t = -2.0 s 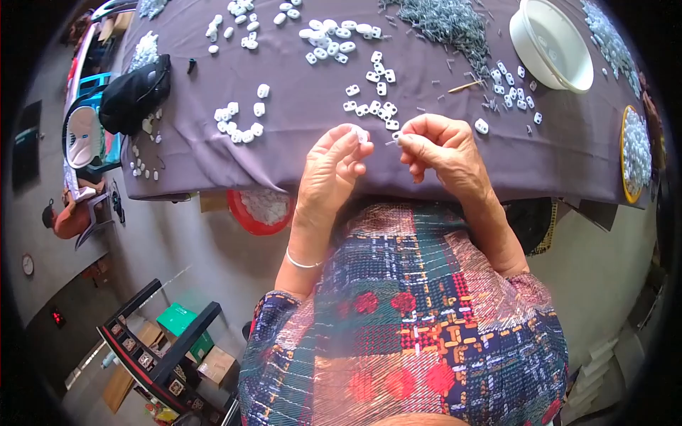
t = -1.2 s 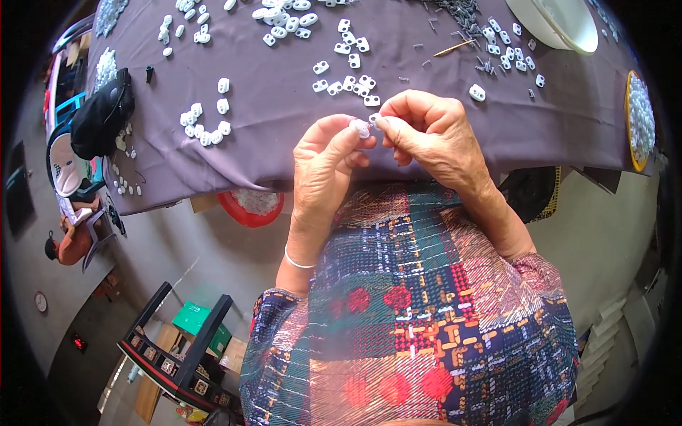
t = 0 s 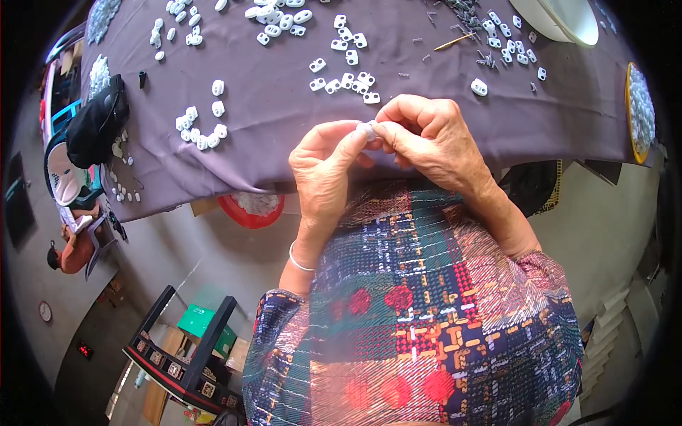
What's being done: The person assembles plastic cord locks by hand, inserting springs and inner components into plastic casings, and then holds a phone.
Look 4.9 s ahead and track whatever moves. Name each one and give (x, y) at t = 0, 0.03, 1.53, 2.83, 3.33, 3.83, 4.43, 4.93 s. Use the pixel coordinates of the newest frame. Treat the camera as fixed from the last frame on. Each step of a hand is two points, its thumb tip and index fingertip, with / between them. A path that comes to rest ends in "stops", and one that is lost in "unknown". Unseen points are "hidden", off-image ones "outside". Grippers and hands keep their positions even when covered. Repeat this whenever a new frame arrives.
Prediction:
white cord lock plunger: (373, 126) (373, 126) (365, 114) hidden hidden hidden hidden hidden
white oval cord lock casing: hidden hidden hidden hidden (276, 29) (304, 64) (303, 55) (273, 68)
left hand: (361, 133)/(360, 124) (361, 132)/(360, 124) (351, 124)/(358, 117) (242, 84)/(232, 75) (272, 36)/(257, 29) (308, 62)/(298, 58) (303, 56)/(293, 53) (286, 59)/(275, 54)
right hand: (379, 122)/(379, 126) (379, 122)/(379, 127) (372, 130)/(379, 121) (377, 126)/(369, 112) (374, 129)/(368, 117) (378, 133)/(372, 120) (420, 40)/(424, 34) (416, 97)/(420, 92)

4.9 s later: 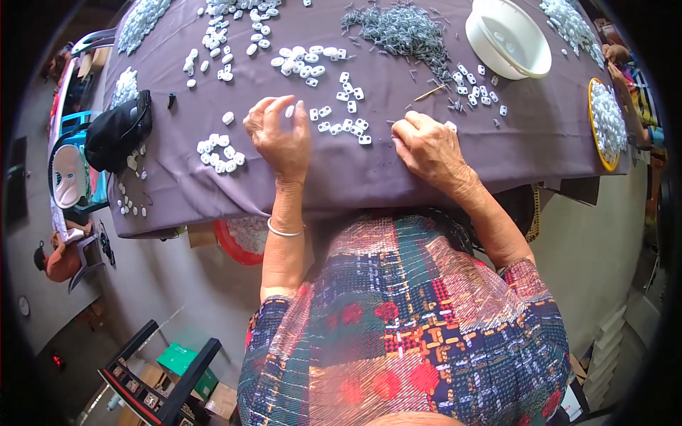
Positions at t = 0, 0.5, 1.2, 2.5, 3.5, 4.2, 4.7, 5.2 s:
white cord lock plunger: hidden (344, 126) (371, 149) (413, 136) (386, 153) stops
small metal spring: (390, 121) hidden hidden (391, 138) (381, 156) stops
left hand: (299, 106)/(292, 100) (357, 124)/(352, 118) (360, 153)/(362, 147) (386, 142)/(383, 136) (379, 160)/(372, 144) (376, 163)/(372, 149) (373, 158)/(367, 142) (374, 160)/(375, 157)
right hand: (400, 141)/(404, 136) (405, 134)/(403, 127) (377, 155)/(375, 148) (418, 136)/(412, 136) (394, 152)/(388, 149) (388, 154)/(384, 156) (386, 153)/(382, 157) (387, 151)/(382, 151)

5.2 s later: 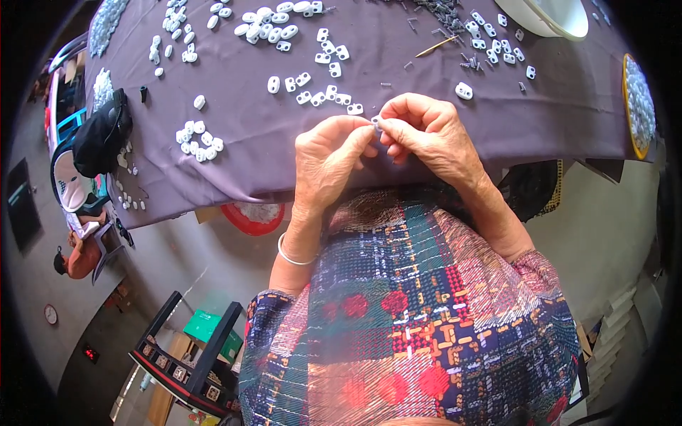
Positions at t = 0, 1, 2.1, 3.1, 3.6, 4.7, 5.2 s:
white oval cord lock casing: (274, 84) (274, 84) (287, 86) (307, 89) (305, 90) (311, 114) (283, 110)
white cord lock plunger: (377, 121) (381, 126) (389, 100) (393, 92) hidden (381, 101) (375, 100)
left hand: (369, 131)/(371, 126) (374, 137)/(374, 131) (289, 91)/(291, 81) (312, 93)/(311, 90) (317, 95)/(312, 92) (314, 112)/(308, 108) (283, 112)/(280, 103)
right hand: (384, 121)/(379, 120) (386, 126)/(381, 128) (392, 101)/(393, 102) (394, 92)/(393, 92) unknown

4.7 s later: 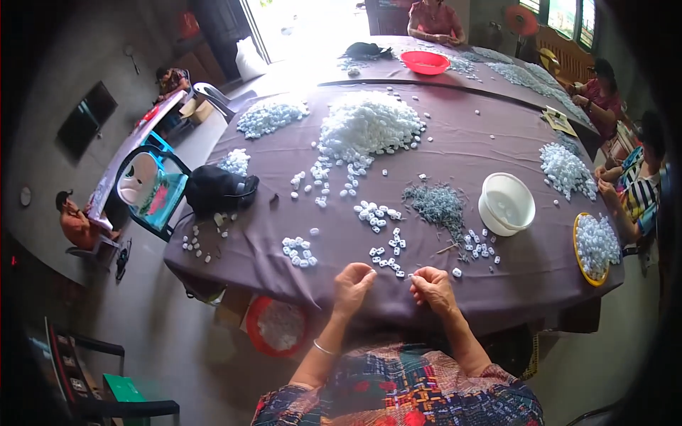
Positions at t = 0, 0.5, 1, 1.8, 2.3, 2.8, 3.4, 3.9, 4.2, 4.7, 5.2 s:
white oval cord lock casing: (373, 272) (360, 263) (365, 276) (370, 282) (381, 286) (378, 286) (386, 285) (389, 289) (390, 290) stops
white cord lock plunger: (411, 276) (409, 274) (411, 276) (413, 279) hidden hidden (413, 280) (402, 281) (399, 284) (397, 288) (394, 291)
small metal spring: hidden hidden hidden (409, 283) hidden hidden (407, 284) (397, 284) (395, 287) hidden hidden
left hand: (373, 273)/(370, 270) (358, 264)/(357, 260) (357, 274)/(359, 271) (363, 283)/(367, 279) (372, 287)/(375, 281) (376, 292)/(368, 286) (383, 285)/(381, 281) (386, 289)/(385, 283) (386, 290)/(385, 284) (387, 293)/(385, 288) (388, 295)/(386, 291)

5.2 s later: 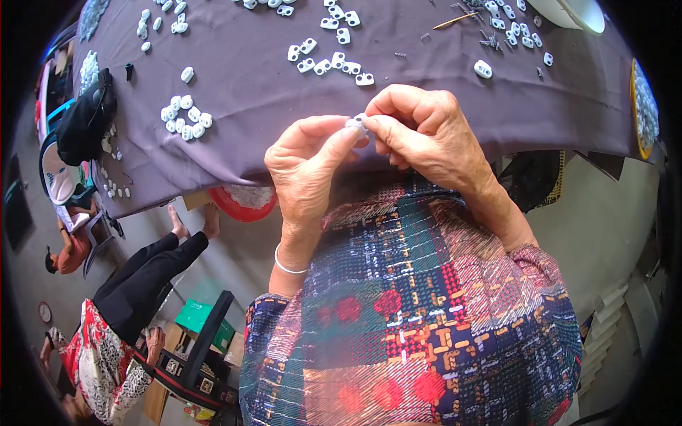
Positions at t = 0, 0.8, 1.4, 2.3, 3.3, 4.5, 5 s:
white cord lock plunger: (361, 119) (364, 123) (356, 112) (350, 111) hidden (357, 109) (354, 111)
left hand: (352, 131)/(346, 120) (353, 131)/(347, 119) (347, 122)/(341, 113) (331, 120)/(337, 114) (341, 124)/(343, 119) (341, 118)/(348, 115) (345, 116)/(352, 118)
right hand: (370, 118)/(369, 123) (370, 121)/(369, 126) (363, 113)/(359, 116) (355, 133)/(366, 119) (362, 135)/(359, 117) (363, 126)/(369, 116) (359, 127)/(366, 118)

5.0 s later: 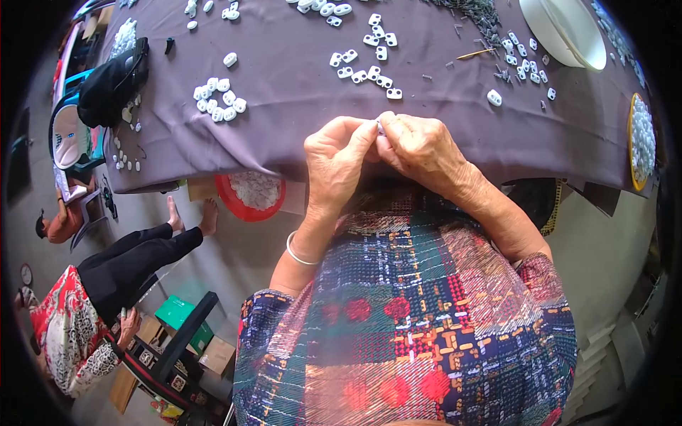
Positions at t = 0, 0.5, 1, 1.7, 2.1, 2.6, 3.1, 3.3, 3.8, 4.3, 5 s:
white oval cord lock casing: (379, 127) (353, 111) (325, 97) (263, 58) stops
white cord lock plunger: (374, 19) (374, 19) (374, 19) (374, 19) (374, 19) (374, 19) (367, 32) (371, 32) (414, 44) stops
white cord lock plunger: hidden hidden hidden hidden hidden hidden hidden hidden (408, 86) (414, 105) (394, 102)
bunch of white plungers: (358, 71) (358, 71) (358, 71) (365, 63) (383, 61) (366, 68) (360, 71) stops
left hand: (371, 124)/(376, 128) (371, 123)/(375, 128) (319, 96)/(315, 100) (356, 78)/(349, 64) (392, 85)/(385, 60) (369, 74)/(360, 63) (361, 65)/(350, 54) (347, 57)/(338, 41) (354, 61)/(346, 45) (396, 104)/(393, 95) (381, 109)/(381, 101)
right hand: (381, 137)/(389, 130) (381, 141)/(386, 134) (384, 99)/(370, 85) (385, 71)/(378, 55) (389, 6)/outside (422, 51)/(411, 38) (375, 37)/(370, 26) (378, 35)/(377, 25) (414, 87)/(413, 80) (426, 98)/(416, 101) (405, 108)/(400, 100)

